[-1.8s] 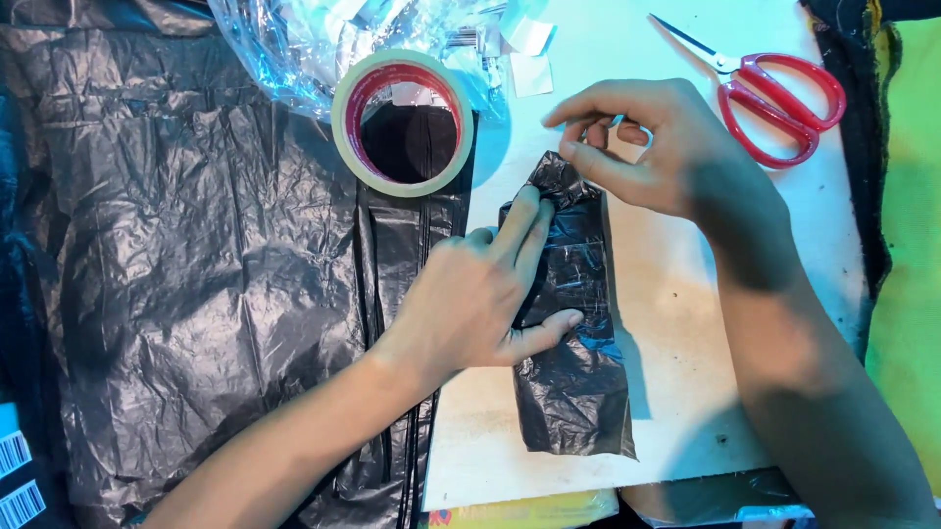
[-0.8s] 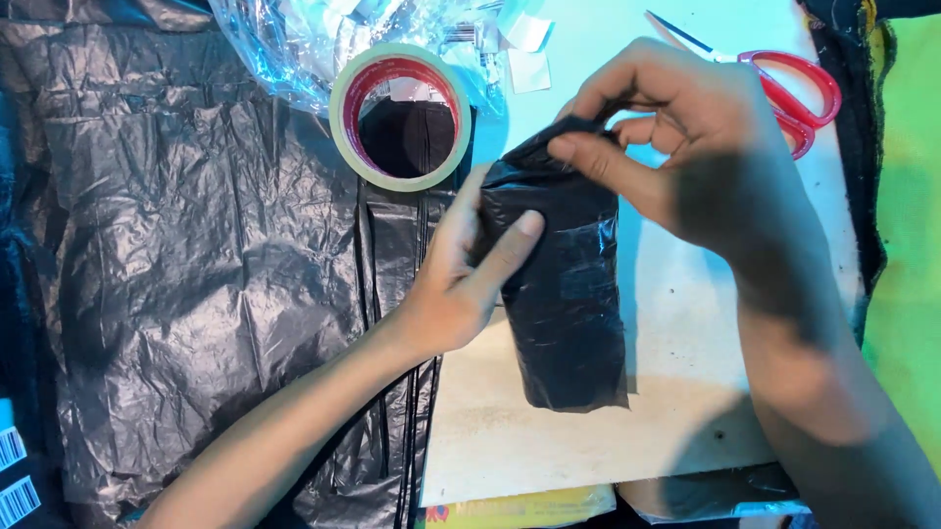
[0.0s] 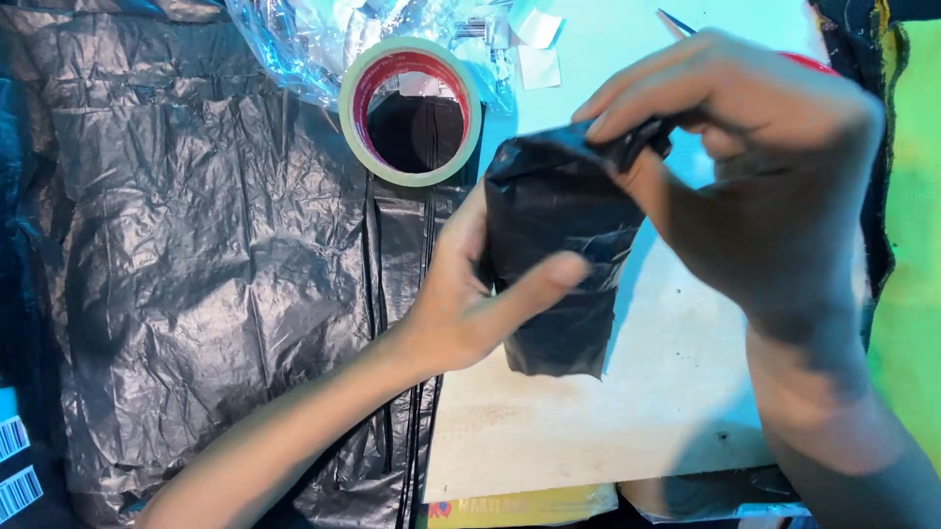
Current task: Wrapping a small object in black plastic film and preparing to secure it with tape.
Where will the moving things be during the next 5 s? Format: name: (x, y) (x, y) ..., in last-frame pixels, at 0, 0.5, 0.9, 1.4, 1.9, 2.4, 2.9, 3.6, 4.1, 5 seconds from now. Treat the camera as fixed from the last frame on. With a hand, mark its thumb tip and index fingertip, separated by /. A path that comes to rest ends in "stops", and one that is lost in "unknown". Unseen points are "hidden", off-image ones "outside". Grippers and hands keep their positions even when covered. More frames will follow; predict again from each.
small package wrapped in black plastic: (562, 247) (545, 245) (546, 249) (609, 166) (610, 169) (603, 178) (613, 203) (601, 191) (596, 181) (580, 172)
left hand: (570, 264)/(577, 181) (550, 215)/(547, 175) (554, 221)/(554, 166) (550, 272)/(538, 245) (535, 238)/(576, 237) (531, 263)/(503, 315) (560, 344)/(606, 273) (563, 277)/(557, 290) (539, 287)/(549, 299) (552, 245)/(529, 301)
right hand: (623, 122)/(601, 135) (578, 140)/(565, 113) (559, 168)/(560, 119) (649, 73)/(654, 41) (651, 70)/(650, 45) (654, 71)/(645, 38) (682, 52)/(663, 30) (660, 72)/(675, 36) (643, 67)/(638, 53) (598, 114)/(605, 38)

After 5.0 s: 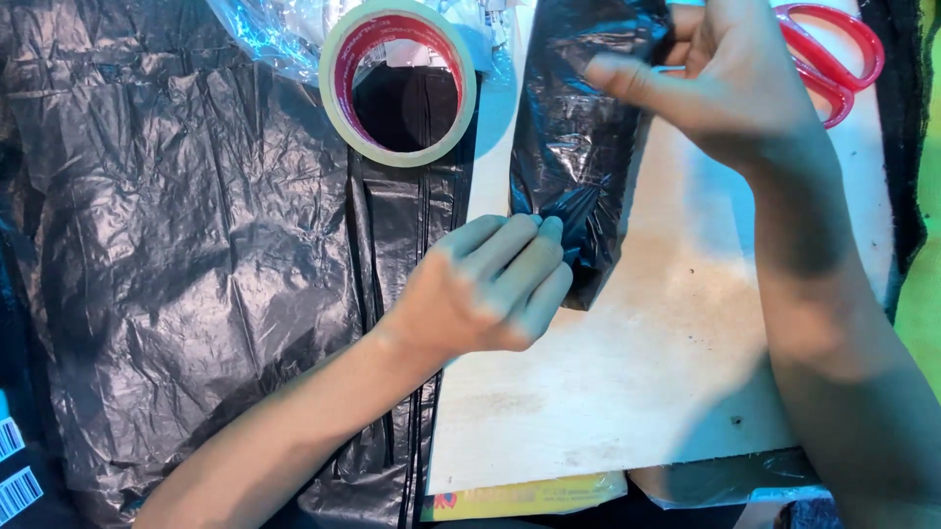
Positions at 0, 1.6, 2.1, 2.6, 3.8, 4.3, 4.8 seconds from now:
small package wrapped in black plastic: (582, 144) (581, 112) (607, 74) (602, 85) (576, 77) (564, 104) (581, 126)
left hand: (553, 226)/(528, 288) (591, 188)/(568, 247) (547, 182)/(531, 123) (520, 197)/(497, 225) (524, 178)/(495, 211) (490, 212)/(480, 243) (514, 234)/(501, 265)
right hand: (602, 77)/outside (636, 22)/outside (697, 3)/(724, 2) (676, 82)/(694, 77) unknown

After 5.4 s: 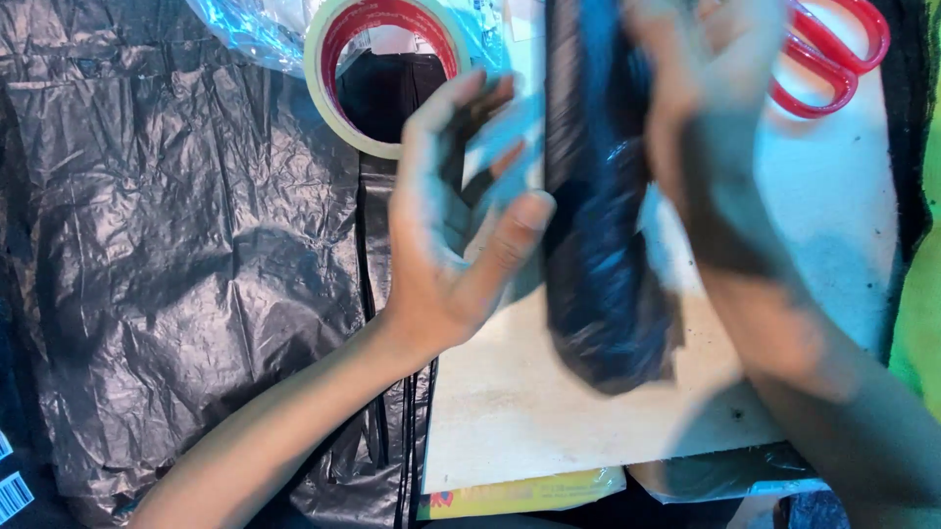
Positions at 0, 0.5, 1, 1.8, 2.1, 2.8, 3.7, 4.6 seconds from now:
small package wrapped in black plastic: (603, 198) (559, 234) (541, 248) (550, 260) (548, 265) (540, 280) (562, 259) (555, 287)
left hand: (523, 203)/(482, 87) (504, 161)/(513, 176) (483, 140)/(487, 105) (510, 153)/(528, 120) (514, 157)/(529, 118) (487, 147)/(458, 106) (537, 174)/(483, 79) (531, 185)/(554, 144)
right hand: outside (568, 89)/(550, 75) (568, 95)/(584, 90) (600, 107)/(611, 100) (599, 133)/(621, 102) (547, 190)/(556, 181) (588, 129)/(589, 94) (622, 207)/(587, 185)

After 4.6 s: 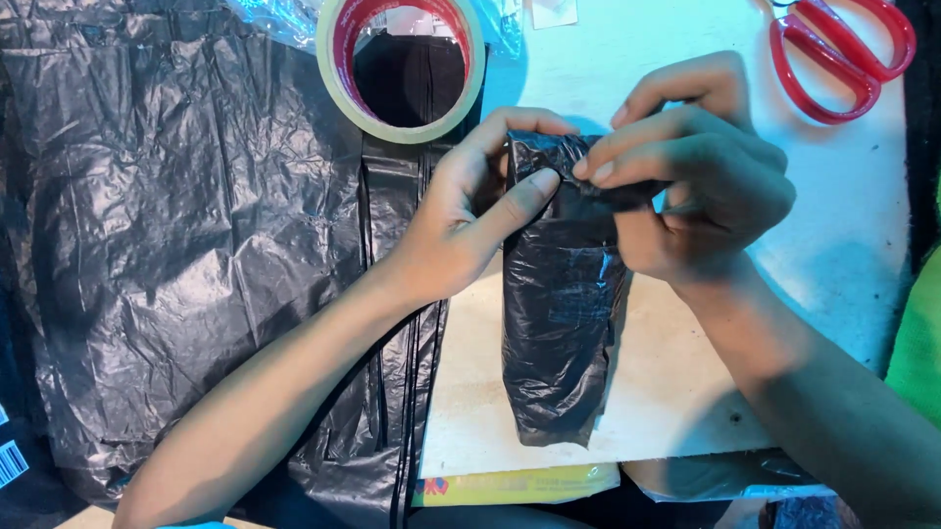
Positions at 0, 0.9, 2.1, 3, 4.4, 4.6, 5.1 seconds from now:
small package wrapped in black plastic: (565, 282) (573, 268) (614, 190) (568, 191) (570, 235) (565, 241) (567, 243)
left hand: (546, 177)/(571, 136) (544, 157)/(547, 123) (506, 131)/(492, 44) (534, 186)/(528, 104) (581, 183)/(551, 81) (575, 168)/(557, 105) (575, 169)/(557, 97)
right hand: (640, 203)/(603, 179) (658, 246)/(627, 185) (621, 155)/(673, 45) (587, 182)/(596, 93) (607, 130)/(643, 58) (597, 126)/(618, 81) (625, 105)/(616, 80)

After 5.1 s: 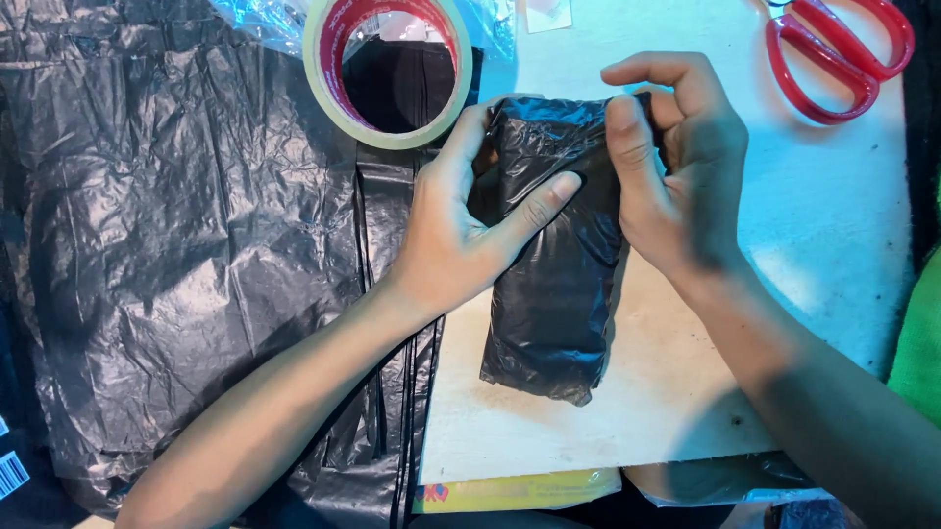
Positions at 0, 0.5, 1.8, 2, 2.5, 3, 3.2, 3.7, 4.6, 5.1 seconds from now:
small package wrapped in black plastic: (559, 250) (564, 244) (570, 244) (570, 251) (570, 267) (568, 270) (570, 259) (564, 250) (559, 243) (550, 227)
left hand: (564, 177)/(546, 104) (574, 204)/(500, 83) (551, 192)/(522, 97) (539, 182)/(526, 102) (541, 190)/(544, 135) (569, 230)/(541, 118) (569, 215)/(534, 110) (564, 209)/(527, 107) (553, 204)/(485, 98) (538, 192)/(471, 134)
right hand: (614, 110)/(606, 84) (647, 126)/(646, 90) (667, 144)/(669, 108) (673, 156)/(676, 115) (674, 171)/(674, 132) (667, 155)/(662, 116) (683, 132)/(649, 79) (594, 185)/(565, 162) (695, 130)/(699, 63) (606, 167)/(682, 73)

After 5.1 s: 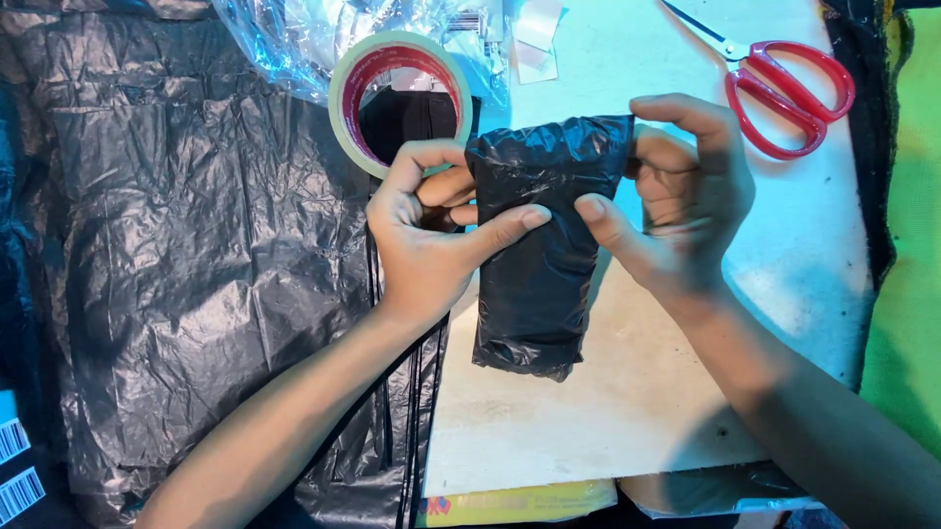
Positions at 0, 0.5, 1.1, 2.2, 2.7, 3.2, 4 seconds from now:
small package wrapped in black plastic: (541, 247) (551, 250) (566, 229) (551, 298) (552, 302) (550, 301) (546, 309)
left hand: (529, 217)/(472, 169) (544, 219)/(518, 149) (545, 226)/(513, 156) (507, 196)/(528, 144) (506, 185)/(531, 173) (513, 180)/(532, 168) (522, 190)/(533, 188)
right hand: (587, 196)/(645, 120) (610, 200)/(649, 115) (633, 185)/(684, 106) (603, 228)/(575, 133) (608, 190)/(611, 117) (623, 163)/(667, 140) (562, 197)/(587, 140)

